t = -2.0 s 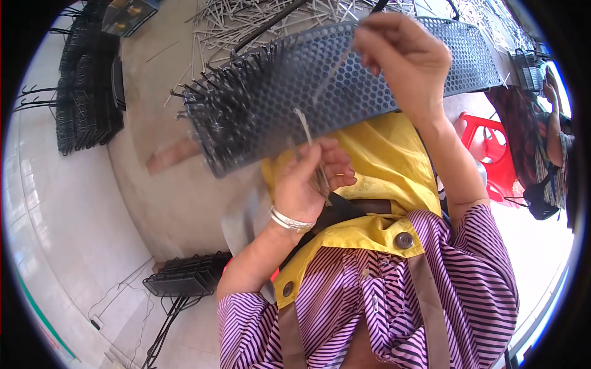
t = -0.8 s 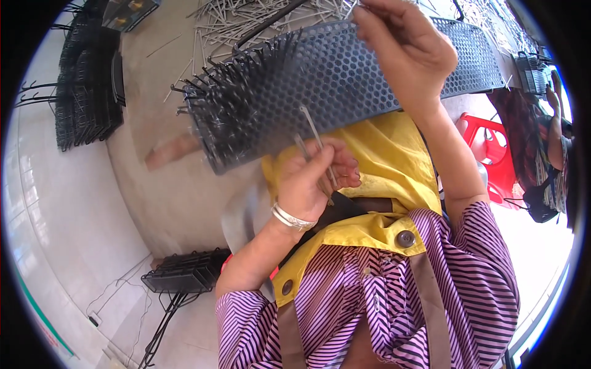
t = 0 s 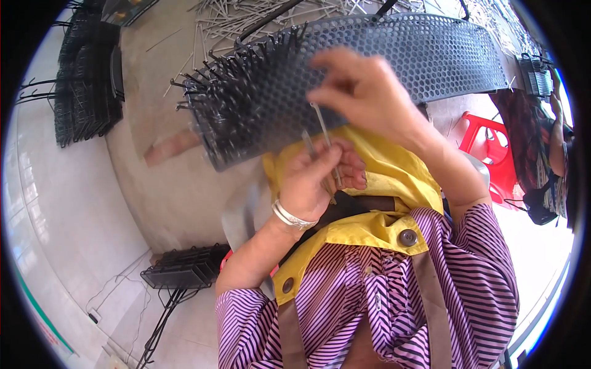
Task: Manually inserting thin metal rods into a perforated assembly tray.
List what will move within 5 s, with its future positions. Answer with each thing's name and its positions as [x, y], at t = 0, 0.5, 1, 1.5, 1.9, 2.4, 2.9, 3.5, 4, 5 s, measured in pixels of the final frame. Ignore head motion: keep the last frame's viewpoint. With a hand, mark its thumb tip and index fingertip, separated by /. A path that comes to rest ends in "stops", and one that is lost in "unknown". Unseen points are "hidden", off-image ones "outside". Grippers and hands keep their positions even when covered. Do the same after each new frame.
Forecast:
thin metal rod: [326, 137] [310, 24] hidden hidden hidden hidden hidden hidden hidden hidden
thin metal rod: hidden hidden hidden hidden hidden [347, 103] [294, 18] hidden hidden hidden
thin metal rod: hidden hidden hidden hidden hidden [316, 133] [324, 145] [324, 145] [325, 146] [302, 38]
left hand: [330, 148]/[350, 145] [331, 147]/[348, 139] [333, 149]/[350, 139] [333, 150]/[351, 138] [337, 151]/[360, 148] [315, 137]/[339, 134] [319, 138]/[344, 134] [323, 137]/[345, 134] [323, 138]/[346, 134] [325, 142]/[343, 132]
right hand: [319, 84]/[317, 60] [329, 11]/[339, 4] [307, 40]/[304, 31] [281, 38]/[281, 30] [322, 135]/[314, 118] [352, 75]/[354, 66] [307, 13]/[320, 5] [293, 31]/[302, 23] [290, 52]/[290, 42] [332, 17]/[326, 6]

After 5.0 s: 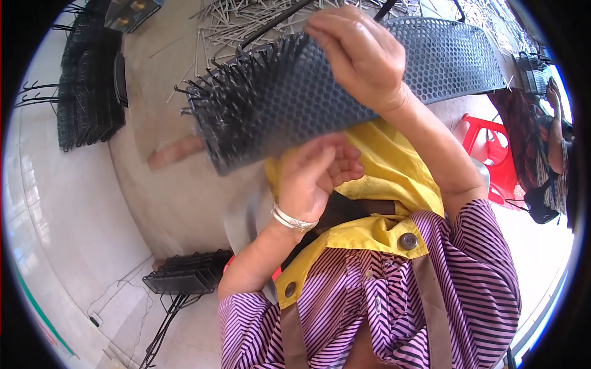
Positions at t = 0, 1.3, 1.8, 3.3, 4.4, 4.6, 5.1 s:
left hand: [326, 146]/[343, 136] [252, 114]/[275, 88] outside [310, 2]/outside [311, 2]/outside [313, 4]/outside outside
right hand: [330, 24]/[323, 13] [391, 153]/[393, 145] [399, 159]/[404, 150] [386, 174]/[386, 168] [386, 174]/[389, 169] [384, 172]/[389, 169] [385, 172]/[393, 166]

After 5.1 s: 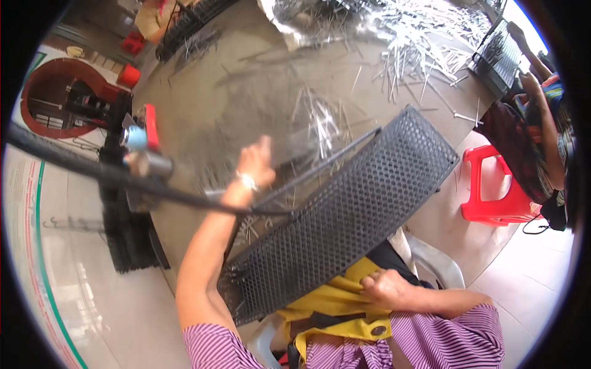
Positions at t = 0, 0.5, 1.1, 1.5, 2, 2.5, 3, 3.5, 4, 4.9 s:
large bundle of thin metal rods: [272, 148] [230, 135] [210, 134] [222, 144] [215, 149] [230, 142] [223, 157] [191, 156] [207, 244] [289, 283]
left hand: [265, 165]/[267, 143] [237, 142]/[223, 118] [204, 121]/[206, 121] [204, 128]/[211, 126] [192, 140]/[198, 144] [214, 122]/[232, 123] [216, 136]/[223, 134] [169, 144]/[177, 145] [188, 220]/[195, 219] [297, 278]/[300, 272]
right hand: [363, 295]/[369, 288] [375, 279]/[374, 272] [244, 139]/[246, 93] [261, 154]/[261, 134] [292, 113]/[304, 116] [235, 137]/[245, 139] [226, 156]/[240, 148] [340, 73]/[338, 77] [312, 231]/[284, 249] [330, 275]/[328, 274]

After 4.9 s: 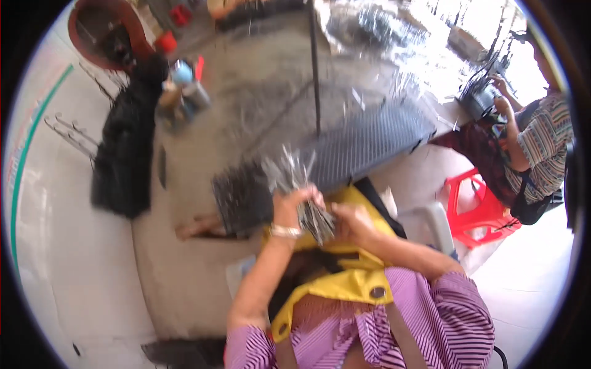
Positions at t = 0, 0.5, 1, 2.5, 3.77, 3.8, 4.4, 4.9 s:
large bundle of thin metal rods: [301, 196] [293, 215] [300, 225] [298, 224] [301, 228] [301, 228] stops
left hand: [311, 190]/[314, 187] [302, 219]/[302, 195] [309, 229]/[313, 215] [307, 232]/[311, 209] [312, 235]/[313, 212] [312, 235]/[312, 211] [317, 235]/[317, 217] [317, 238]/[316, 213]
right hand: [335, 205]/[330, 210] [320, 177]/[313, 180] [335, 130]/[331, 134] [280, 149]/[278, 145] [291, 148]/[291, 146] [293, 148]/[293, 146] [311, 153]/[312, 156] [308, 180]/[313, 179]

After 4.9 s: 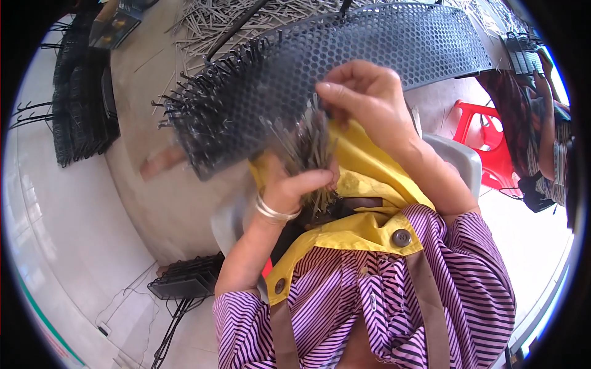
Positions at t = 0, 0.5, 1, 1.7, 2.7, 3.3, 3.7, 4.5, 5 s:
thin metal rod: [312, 111] [316, 24] hidden hidden hidden hidden hidden hidden hidden
thin metal rod: hidden hidden hidden [291, 100] [276, 36] [281, 31] stops
right hand: [320, 87]/[325, 83] outside [277, 38]/[276, 32] [296, 78]/[290, 71] [288, 15]/[288, 11] [288, 77]/[285, 68] [324, 28]/[318, 27] [286, 42]/[286, 33] [323, 95]/[322, 97]

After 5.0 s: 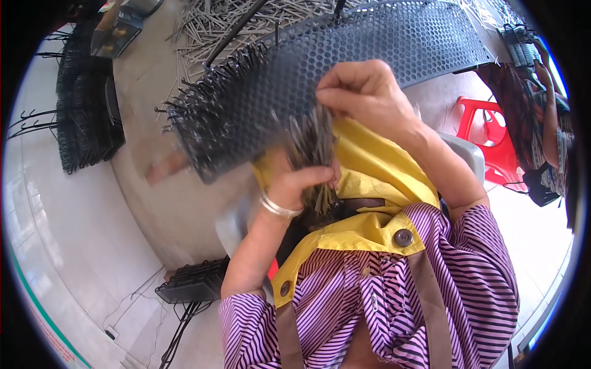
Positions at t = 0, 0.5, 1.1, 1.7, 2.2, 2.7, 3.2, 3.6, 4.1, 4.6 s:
thin metal rod: [319, 118] [336, 75] [289, 26] hidden hidden hidden hidden hidden hidden hidden
thin metal rod: hidden [320, 108] [320, 106] [318, 108] [335, 78] [318, 20] [305, 33] [285, 35] hidden hidden
right hand: [321, 97]/[320, 98] [351, 27]/[346, 34] outside [294, 36]/[304, 30] [344, 35]/[342, 43] outside/[346, 3] [342, 10]/[346, 14] [291, 19]/[292, 16] [310, 39]/[311, 17] [325, 94]/[329, 101]

